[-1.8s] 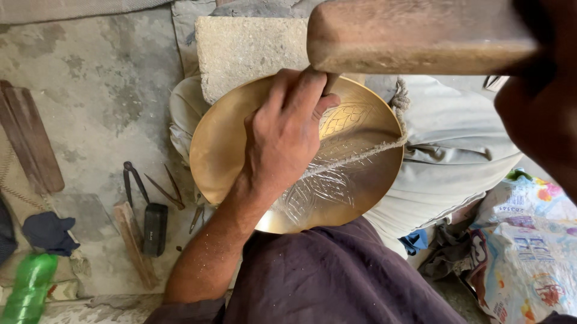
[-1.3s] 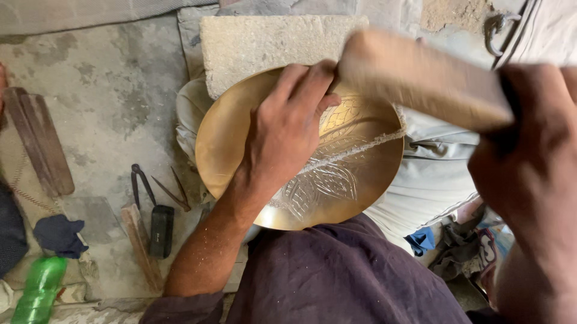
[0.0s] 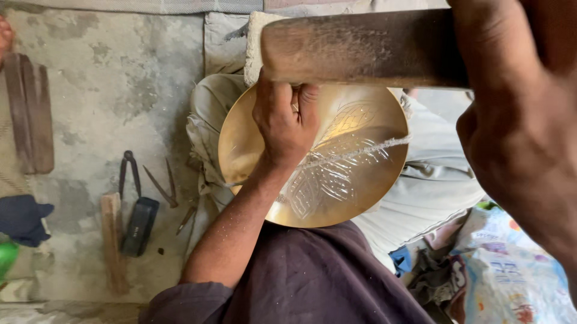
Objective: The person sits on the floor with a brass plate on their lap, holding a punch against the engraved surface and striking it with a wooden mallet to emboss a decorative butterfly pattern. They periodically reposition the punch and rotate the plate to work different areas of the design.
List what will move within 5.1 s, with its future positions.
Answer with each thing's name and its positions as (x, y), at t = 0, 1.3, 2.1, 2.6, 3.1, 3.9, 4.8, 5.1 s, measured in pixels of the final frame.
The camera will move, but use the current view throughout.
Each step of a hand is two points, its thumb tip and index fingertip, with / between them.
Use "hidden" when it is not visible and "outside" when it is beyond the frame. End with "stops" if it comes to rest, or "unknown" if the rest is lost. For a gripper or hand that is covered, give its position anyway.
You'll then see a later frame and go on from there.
wooden mallet stick: (397, 49) hidden (455, 15) (469, 25) (436, 44) (459, 50) (446, 70) (496, 78)
engraving punch with wooden handle: (296, 97) (304, 51) (321, 40) (333, 40) (346, 47) (367, 48) (381, 68) (379, 69)
left hand: (314, 77)/(298, 83) (323, 58)/(304, 41) (338, 50)/(317, 30) (346, 53)/(326, 30) (358, 59)/(342, 33) (370, 67)/(369, 31) (374, 82)/(383, 52) (371, 87)/(377, 61)
right hand: (490, 60)/outside (514, 67)/(501, 47) (523, 60)/(515, 47) (523, 66)/(517, 56) (518, 74)/(518, 65) (506, 70)/(513, 62) (470, 94)/(467, 81) (469, 102)/(471, 82)

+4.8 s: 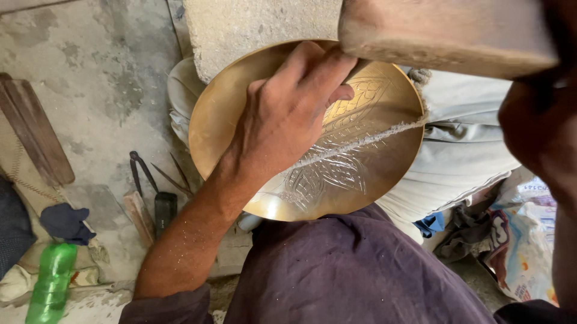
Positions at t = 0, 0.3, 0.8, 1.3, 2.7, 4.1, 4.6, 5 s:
wooden mallet stick: (469, 36) (553, 43) outside outside (408, 99) (477, 186) (506, 189) (506, 169)
engraving punch with wooden handle: (357, 68) (357, 68) (350, 83) (340, 91) (309, 115) (149, 217) (319, 127) (353, 136)
left hand: (353, 86)/(355, 49) (352, 91)/(350, 60) (346, 103)/(349, 69) (340, 110)/(339, 75) (315, 129)/(311, 98) (173, 217)/(147, 203) (323, 125)/(330, 122) (323, 124)/(361, 128)
right hand: (507, 71)/(503, 52) (506, 83)/(509, 54) (509, 94)/(528, 50) (515, 119)/(570, 56) (449, 128)/(459, 93) (445, 185)/(468, 176) (458, 210)/(491, 188) (521, 177)/outside

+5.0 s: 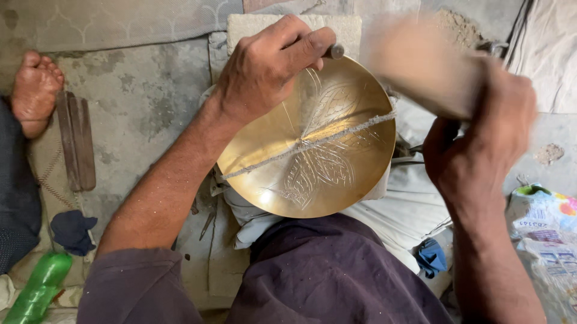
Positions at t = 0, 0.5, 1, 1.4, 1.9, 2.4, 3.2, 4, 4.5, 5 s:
wooden mallet stick: (437, 76) (427, 57) (482, 45) (412, 39) (400, 12) (377, 3) outside outside outside outside
engraving punch with wooden handle: (328, 53) (336, 47) (323, 39) (315, 35) (296, 27) (280, 25) (259, 22) (239, 22) (223, 16) (167, 56)
left hand: (309, 50)/(330, 35) (310, 51)/(328, 39) (307, 47)/(323, 28) (299, 45)/(313, 27) (287, 43)/(291, 20) (276, 41)/(276, 15) (259, 41)/(250, 16) (249, 41)/(229, 15) (237, 34)/(213, 7) (190, 54)/(174, 47)
right hand: (455, 92)/(486, 63) (460, 100)/(472, 57) (447, 64)/(471, 31) (440, 74)/(437, 47) (443, 49)/(419, 12) (420, 32)/outside (392, 3)/outside unknown

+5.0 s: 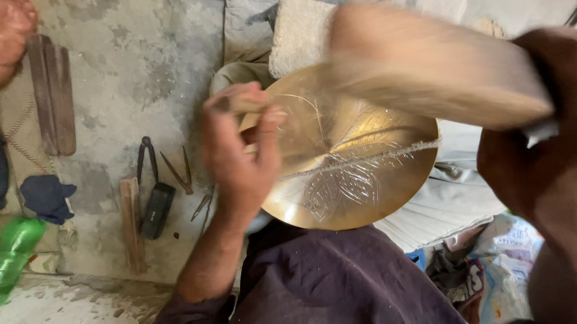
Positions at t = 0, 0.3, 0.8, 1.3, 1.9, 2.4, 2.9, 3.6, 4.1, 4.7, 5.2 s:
wooden mallet stick: (455, 74) (511, 147) (494, 193) (492, 202) (487, 195) (552, 166) (548, 142) (527, 147) (538, 136) (529, 104) (527, 99)
engraving punch with wooden handle: (248, 106) (204, 140) (237, 160) (239, 178) (259, 142) (413, 96) (425, 98) (409, 90) (418, 89) (412, 80) (389, 77)
left hand: (275, 108)/(257, 97) (226, 137)/(209, 135) (261, 163)/(240, 151) (261, 181)/(242, 168) (284, 148)/(268, 127) (381, 98)/(419, 87) (376, 89)/(414, 93) (373, 88)/(406, 81) (369, 86)/(420, 77) (368, 82)/(414, 69) (365, 84)/(390, 66)
right hand: (500, 110)/(509, 65) (474, 172)/(499, 166) (464, 192)/(488, 189) (461, 200)/(485, 195) (455, 195)/(480, 193) (503, 194)/(541, 175) (526, 172)/(546, 141) (506, 160)/(523, 137) (513, 156)/(533, 113) (502, 138)/(509, 122) (501, 121)/(503, 111)

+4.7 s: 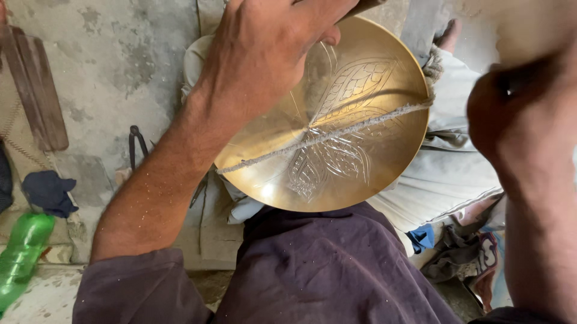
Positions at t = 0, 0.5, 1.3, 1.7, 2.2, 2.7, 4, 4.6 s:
wooden mallet stick: (536, 31) (531, 23) outside outside outside outside outside outside
engraving punch with wooden handle: (361, 7) (332, 8) outside outside outside outside (236, 2) (226, 8)
left hand: (308, 20)/outside (307, 24)/outside (294, 18)/outside (290, 15)/outside (280, 8)/outside (266, 4)/outside (253, 18)/outside (244, 24)/outside
right hand: (502, 84)/(509, 61) (498, 59)/(499, 45) (500, 8)/outside outside outside outside outside outside

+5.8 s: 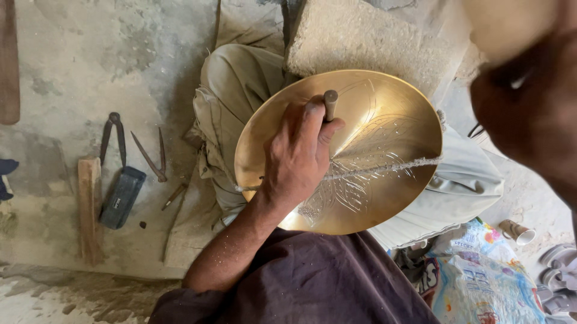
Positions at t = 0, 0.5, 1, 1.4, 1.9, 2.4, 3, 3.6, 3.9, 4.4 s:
wooden mallet stick: (512, 29) (507, 30) (534, 37) (442, 71) (430, 90) (430, 101) (561, 157) (460, 290) (460, 302) (464, 291)
engraving punch with wooden handle: (329, 108) (330, 112) (330, 117) (336, 127) (333, 127) (335, 133) (215, 142) (211, 285) (212, 313) (253, 284)
left hand: (342, 123)/(327, 101) (343, 127)/(329, 104) (343, 132)/(330, 112) (345, 136)/(335, 118) (346, 135)/(331, 124) (348, 138)/(333, 122) (245, 155)/(224, 144) (228, 292)/(206, 269) (232, 321)/(212, 294) (274, 294)/(261, 267)
right hand: (481, 73)/(484, 51) (485, 71)/(493, 18) (490, 61)/(481, 31) (492, 85)/(500, 43) (492, 97)/(479, 67) (500, 100)/(492, 72) (484, 195)/(521, 190) (441, 274)/(450, 269) (442, 287)/(448, 283) (445, 278)/(450, 274)

